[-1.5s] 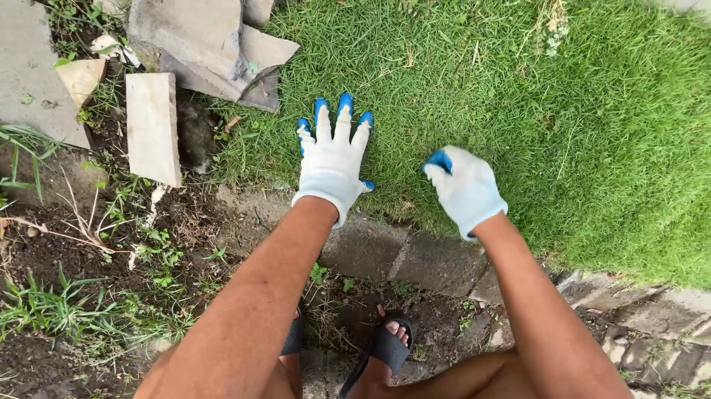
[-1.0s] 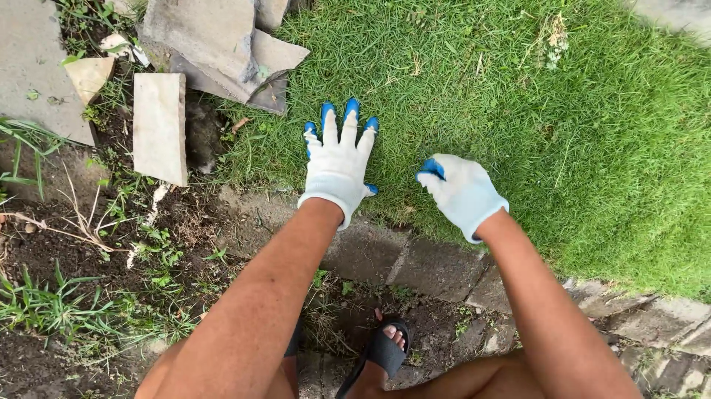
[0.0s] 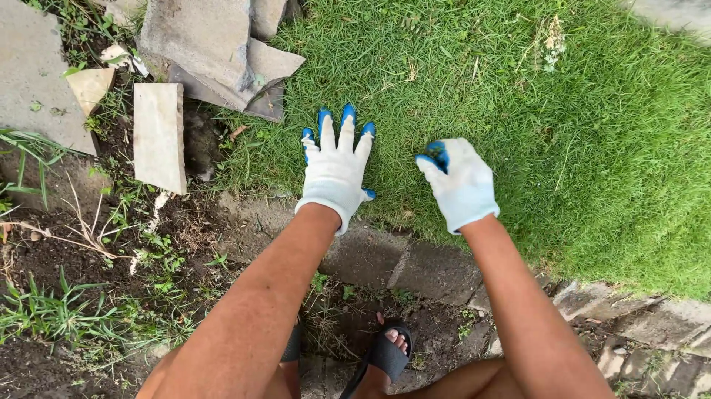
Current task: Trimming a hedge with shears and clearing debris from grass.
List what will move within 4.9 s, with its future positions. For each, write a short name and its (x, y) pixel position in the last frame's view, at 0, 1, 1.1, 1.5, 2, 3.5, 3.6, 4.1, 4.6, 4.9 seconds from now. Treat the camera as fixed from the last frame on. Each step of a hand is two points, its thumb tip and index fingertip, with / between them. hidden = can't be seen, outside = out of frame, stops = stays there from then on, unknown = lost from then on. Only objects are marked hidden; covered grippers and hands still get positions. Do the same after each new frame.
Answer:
left hand: (369, 200)/(369, 126) (372, 199)/(369, 125) (373, 199)/(368, 125) (374, 198)/(369, 123) (444, 198)/(435, 105) (437, 193)/(430, 100) (438, 194)/(431, 101) (436, 192)/(433, 99) (439, 193)/(429, 100) (440, 194)/(427, 100)
right hand: (425, 157)/(440, 145) (467, 151)/(475, 148) (473, 144)/(473, 146) (459, 167)/(469, 168) (455, 175)/(463, 173) (450, 158)/(458, 153) (451, 159)/(453, 160) (441, 159)/(443, 155) (471, 180)/(484, 153) (551, 171)/(567, 161)

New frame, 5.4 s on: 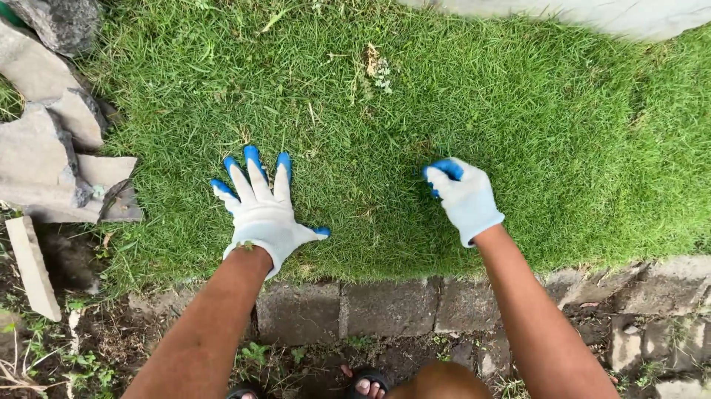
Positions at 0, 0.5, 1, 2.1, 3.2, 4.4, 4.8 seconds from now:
left hand: (325, 242)/(280, 157) (328, 242)/(277, 157) (366, 247)/(345, 154) (364, 244)/(343, 152) (365, 244)/(343, 152) stops
right hand: (427, 178)/(427, 181) (431, 152)/(440, 151) (396, 158)/(408, 159) (439, 154)/(454, 140) (450, 135)/(452, 135) (391, 52)/(398, 51) (373, 38)/(383, 43)

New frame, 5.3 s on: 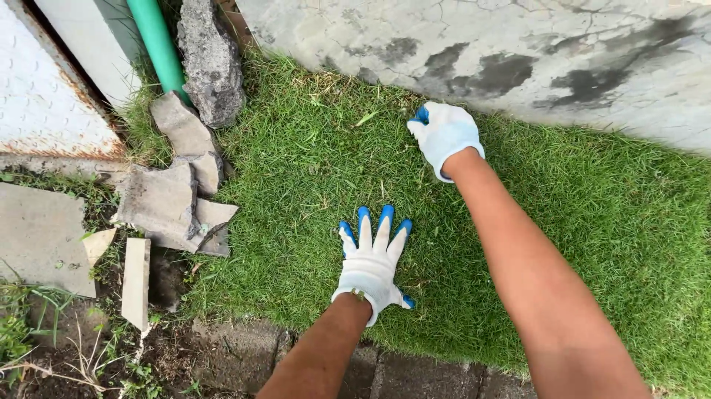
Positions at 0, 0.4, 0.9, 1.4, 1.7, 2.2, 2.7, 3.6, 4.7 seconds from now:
light green weed sprig: (366, 119) (417, 112) hidden hidden hidden hidden (470, 129) stops
left hand: (409, 312)/(404, 222) (410, 310)/(405, 221) (410, 307)/(406, 219) (413, 308)/(410, 218) (411, 305)/(409, 215) (412, 303)/(409, 214) (414, 311)/(408, 224) (462, 341)/(444, 254) unknown
right hand: (410, 124)/(422, 123) (421, 122)/(436, 120) (483, 182)/(502, 166) (472, 336)/(496, 324) (497, 313)/(493, 320) (475, 316)/(488, 313) (496, 289)/(501, 276) (477, 310)/(484, 293) (513, 228)/(512, 229)

